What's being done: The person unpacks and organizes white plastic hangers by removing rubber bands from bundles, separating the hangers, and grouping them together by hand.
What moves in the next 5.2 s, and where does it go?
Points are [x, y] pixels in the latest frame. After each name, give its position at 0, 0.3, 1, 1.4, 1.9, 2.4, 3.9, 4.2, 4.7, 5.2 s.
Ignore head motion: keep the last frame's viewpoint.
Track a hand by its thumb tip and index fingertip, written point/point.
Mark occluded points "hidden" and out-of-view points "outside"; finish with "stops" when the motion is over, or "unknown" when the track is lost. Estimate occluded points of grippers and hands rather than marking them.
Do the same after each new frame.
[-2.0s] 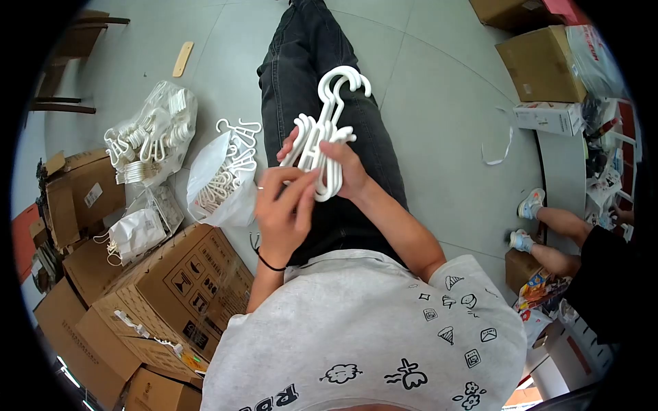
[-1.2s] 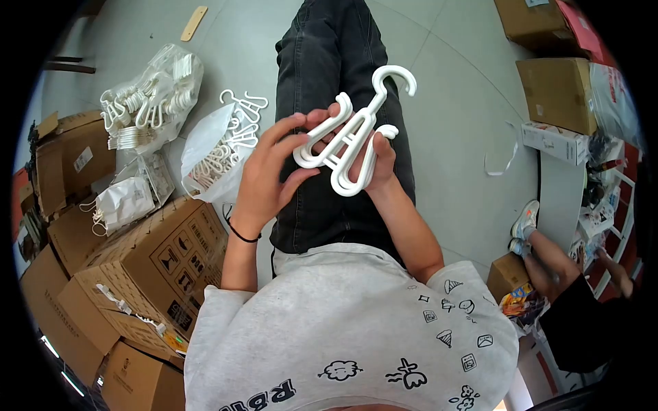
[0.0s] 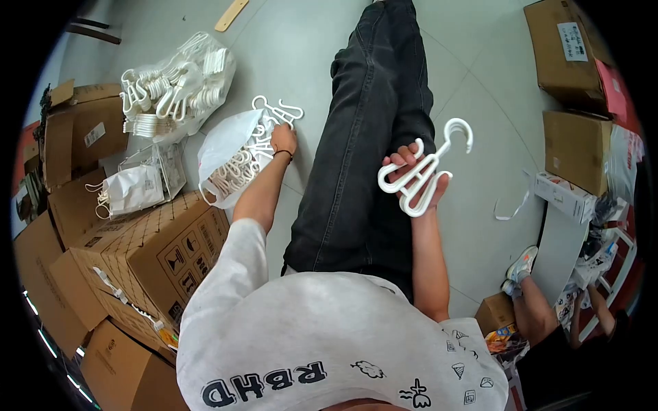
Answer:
stack of white plastic hangers: [424, 175] [413, 168] [429, 207] [456, 187] [445, 181] [444, 190] [434, 182] [435, 178] [429, 186] [430, 187]
white plastic hanger: [281, 113] [260, 99] [430, 239] hidden hidden hidden hidden hidden hidden hidden
white plastic hanger: hidden hidden hidden hidden hidden hidden [163, 140] [150, 156] [113, 202] [124, 151]
white plastic bag of hangers: [236, 159] [236, 159] [236, 159] [236, 159] [252, 169] [246, 161] stops
left hand: [294, 131]/[288, 129] [243, 131]/[252, 129] [372, 233]/[383, 247] [278, 133]/[276, 125] [259, 136]/[254, 126] [177, 151]/[183, 155] [173, 138]/[181, 141] [150, 149]/[155, 145] [111, 198]/[104, 179] [121, 190]/[121, 162]
right hand: [454, 181]/[416, 149] [436, 176]/[398, 147] [430, 230]/[412, 169] [469, 200]/[446, 159] [455, 185]/[430, 161] [453, 193]/[430, 171] [448, 181]/[423, 160] [447, 180]/[423, 157] [453, 189]/[423, 161] [454, 194]/[423, 162]

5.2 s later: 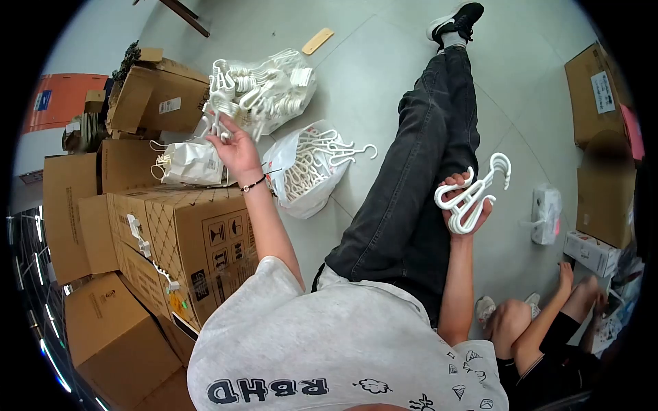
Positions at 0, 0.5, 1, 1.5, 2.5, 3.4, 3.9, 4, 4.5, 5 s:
stack of white plastic hangers: [472, 196] [468, 192] [466, 191] [469, 198] [472, 190] [478, 200] [469, 197] [464, 193] [454, 189] [462, 191]
white plastic hanger: [218, 108] [347, 121] [465, 174] [465, 203] hidden hidden hidden hidden hidden hidden
white plastic hanger: hidden hidden hidden hidden [340, 139] [477, 191] hidden hidden hidden hidden
white plastic hanger: hidden hidden [294, 140] [294, 140] [294, 140] [294, 140] [294, 140] [294, 140] [298, 158] [412, 148]
left hand: [203, 138]/[211, 117] [360, 119]/[360, 104] [451, 193]/[464, 184] [461, 202]/[484, 186] [349, 146]/[342, 145] [468, 206]/[472, 171] [326, 138]/[324, 133] [308, 145]/[300, 139] [306, 168]/[300, 159] [402, 173]/[400, 146]
right hand: [491, 204]/[468, 175] [484, 195]/[457, 172] [472, 192]/[451, 173] [466, 203]/[449, 185] [475, 195]/[459, 170] [474, 208]/[467, 170] [484, 202]/[478, 163] [477, 200]/[472, 165] [468, 195]/[457, 168] [470, 196]/[466, 170]

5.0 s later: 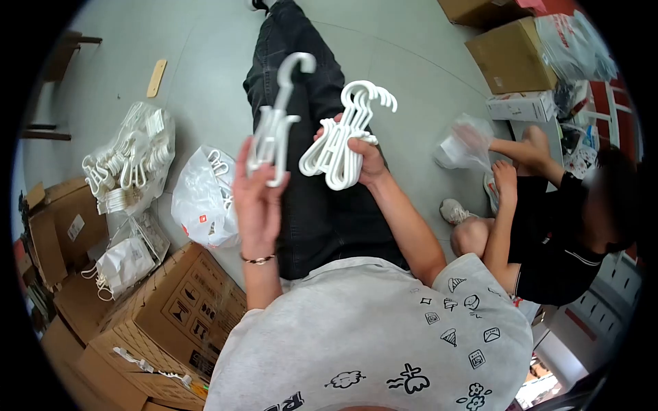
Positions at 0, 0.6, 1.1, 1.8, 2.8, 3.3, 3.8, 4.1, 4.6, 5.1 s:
stack of white plastic hangers: [341, 141] [365, 145] [364, 139] [366, 148] [360, 149] [363, 151] [362, 149] [363, 151] [368, 154] [358, 153]
white plastic hanger: [275, 128] [338, 144] hidden hidden hidden hidden hidden hidden hidden hidden
left hand: [266, 168]/[252, 141] [343, 168]/[333, 155] [374, 170]/[341, 120] [376, 180]/[338, 133] [372, 175]/[344, 131] [373, 177]/[345, 130] [369, 173]/[341, 131] [341, 161]/[333, 137] [345, 164]/[339, 143] [351, 177]/[342, 179]
right hand: [351, 141]/[334, 117] [373, 145]/[351, 118] [360, 149]/[341, 124] [356, 167]/[344, 136] [350, 163]/[341, 141] [351, 166]/[344, 144] [350, 165]/[338, 140] [373, 154]/[349, 133] [380, 154]/[352, 133] [347, 157]/[340, 138]

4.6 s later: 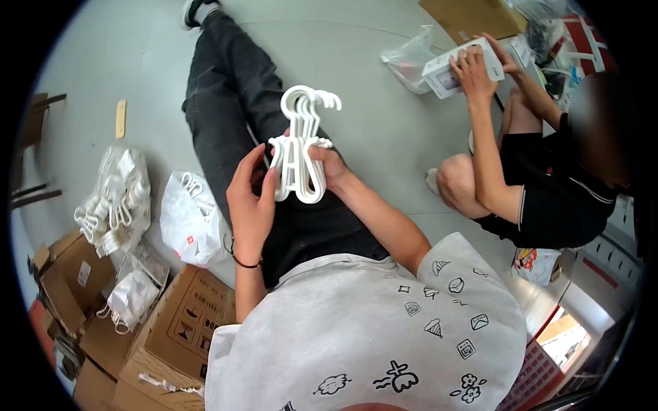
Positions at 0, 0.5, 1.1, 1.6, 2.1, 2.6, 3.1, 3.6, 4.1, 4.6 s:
stack of white plastic hangers: [299, 152] [290, 153] [288, 152] [288, 151] [288, 145] [296, 155] stops
left hand: [274, 171]/[264, 150] [285, 182]/[279, 185] [282, 184]/[282, 186] [292, 187]/[285, 176] [304, 183]/[286, 166] [274, 185]/[272, 174] [466, 339]/[535, 321] [453, 317]/[478, 305] [206, 97]/[212, 91] [209, 104]/[213, 95]
right hand: [311, 149]/[282, 133] [280, 160]/[273, 142] [271, 163]/[272, 144] [271, 161]/[273, 145] [273, 169]/[275, 145] [290, 166]/[275, 147] [293, 162]/[267, 149] stops

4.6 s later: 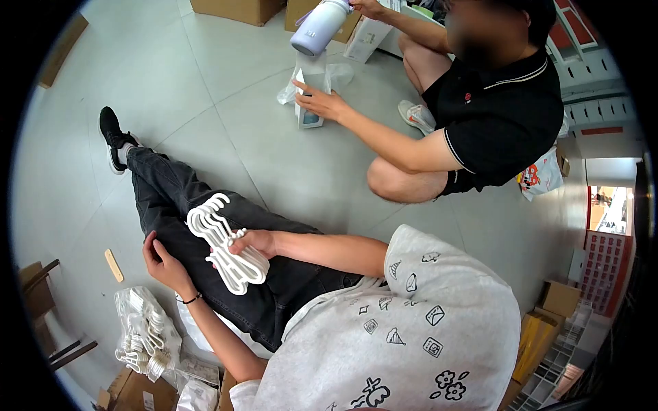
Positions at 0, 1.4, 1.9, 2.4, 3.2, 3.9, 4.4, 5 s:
stack of white plastic hangers: [228, 249] [227, 248] [228, 248] [227, 247] [225, 248] [223, 248] [225, 258] [217, 267]

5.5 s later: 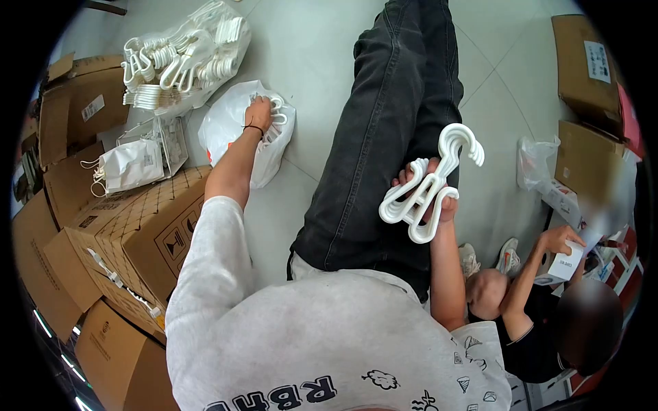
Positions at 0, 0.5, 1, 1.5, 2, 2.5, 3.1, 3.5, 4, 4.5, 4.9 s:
stack of white plastic hangers: [428, 191] [429, 191] [435, 188] [441, 179] [452, 181] [445, 200] [418, 182] [433, 187] [432, 187] [432, 189] [444, 203]
white plastic hanger: [273, 109] [271, 94] [522, 270] [526, 260] [495, 224] hidden hidden hidden hidden hidden hidden
white plastic hanger: hidden hidden hidden hidden hidden hidden hidden hidden hidden [213, 122] [243, 110]
white plastic bag of hangers: [247, 132] [247, 132] [247, 132] [247, 132] [247, 132] [247, 132] [247, 132] [247, 132] [251, 139] [253, 149] [253, 149]
left hand: [266, 113]/[266, 105] [228, 87]/[240, 89] [403, 212]/[402, 199] [431, 236]/[455, 235] [440, 248]/[467, 243] [440, 285]/[474, 284] [260, 130]/[256, 123] [270, 130]/[264, 121] [256, 156]/[254, 156] [210, 125]/[205, 132] [206, 143]/[204, 112]
right hand: [449, 204]/[429, 170] [449, 205]/[428, 168] [446, 197]/[427, 165] [441, 191]/[423, 176] [439, 193]/[419, 174] [464, 219]/[438, 177] [432, 191]/[411, 175] [447, 200]/[428, 186] [444, 200]/[426, 186] [443, 199]/[427, 185] [463, 220]/[436, 178]

